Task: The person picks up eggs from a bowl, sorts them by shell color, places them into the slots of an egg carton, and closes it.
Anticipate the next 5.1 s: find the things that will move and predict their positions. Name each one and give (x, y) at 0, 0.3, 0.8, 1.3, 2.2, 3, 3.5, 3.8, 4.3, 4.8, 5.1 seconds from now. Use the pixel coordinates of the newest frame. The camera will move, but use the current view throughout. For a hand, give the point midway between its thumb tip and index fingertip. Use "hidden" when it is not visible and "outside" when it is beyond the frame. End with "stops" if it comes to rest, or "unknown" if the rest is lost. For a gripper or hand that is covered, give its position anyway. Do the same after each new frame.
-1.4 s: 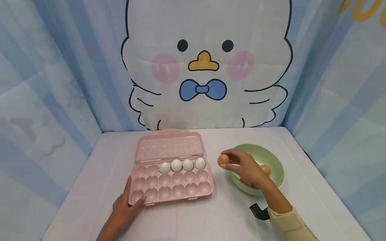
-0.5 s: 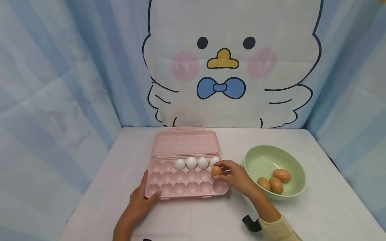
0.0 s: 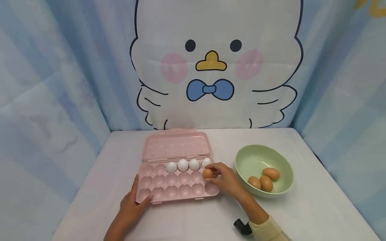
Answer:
brown egg: (255, 183) (255, 183) (255, 183) (255, 183) (255, 183) (251, 180) (244, 173) (242, 166) (239, 161) (223, 163) (210, 168)
right hand: (207, 173) (207, 174) (208, 175) (213, 172) (259, 175) (251, 178) (243, 171) (240, 165) (237, 160) (221, 161) (208, 169)

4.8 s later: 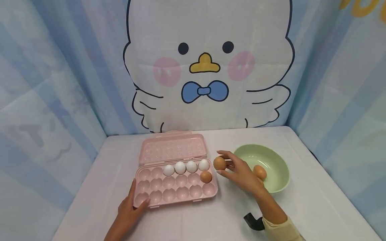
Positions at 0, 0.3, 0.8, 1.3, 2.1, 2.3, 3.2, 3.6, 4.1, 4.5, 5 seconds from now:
brown egg: (220, 163) (206, 169) (197, 173) (194, 177) stops
brown egg: (258, 181) (258, 181) (258, 181) (258, 181) (258, 181) (258, 181) (258, 181) (258, 181) (253, 181) (250, 175) (247, 169)
right hand: (218, 162) (204, 170) (196, 174) (195, 177) (195, 176) (197, 174) (248, 165) (248, 168) (242, 168) stops

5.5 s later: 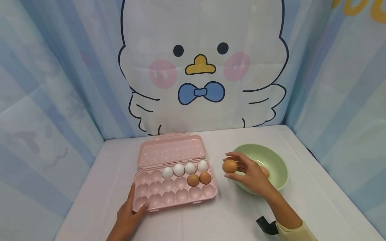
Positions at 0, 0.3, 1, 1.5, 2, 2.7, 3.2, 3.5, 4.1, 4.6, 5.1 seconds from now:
brown egg: (230, 166) (217, 167) (188, 172) (184, 175) (181, 181) stops
brown egg: (264, 172) (264, 172) (264, 172) (264, 172) (264, 172) (264, 172) (264, 172) (264, 172) (264, 172) (264, 172) (241, 170)
right hand: (226, 165) (215, 168) (186, 171) (181, 175) (181, 180) (182, 181) (184, 175) (199, 168) (255, 157) (253, 162) (239, 166)

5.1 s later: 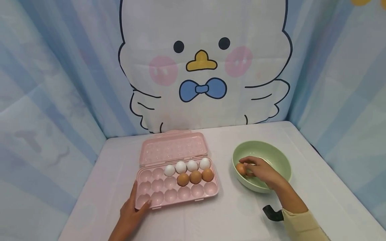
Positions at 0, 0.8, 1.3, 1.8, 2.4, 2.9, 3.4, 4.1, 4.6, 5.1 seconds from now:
brown egg: (242, 169) (244, 165) (228, 166) (202, 175) (176, 178) (171, 180) stops
left hand: (146, 188) (146, 188) (146, 188) (146, 188) (146, 189) (146, 189) (146, 188) (147, 189) (139, 152) (146, 151)
right hand: (242, 163) (239, 163) (225, 167) (201, 174) (175, 177) (170, 179) stops

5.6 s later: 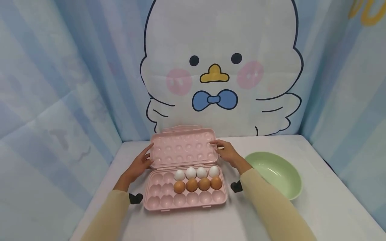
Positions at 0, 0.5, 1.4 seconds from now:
pink egg carton with hinged lid: (185, 169) (183, 176) (185, 187)
left hand: (156, 151) (148, 152) (175, 194)
right hand: (214, 146) (220, 151) (199, 193)

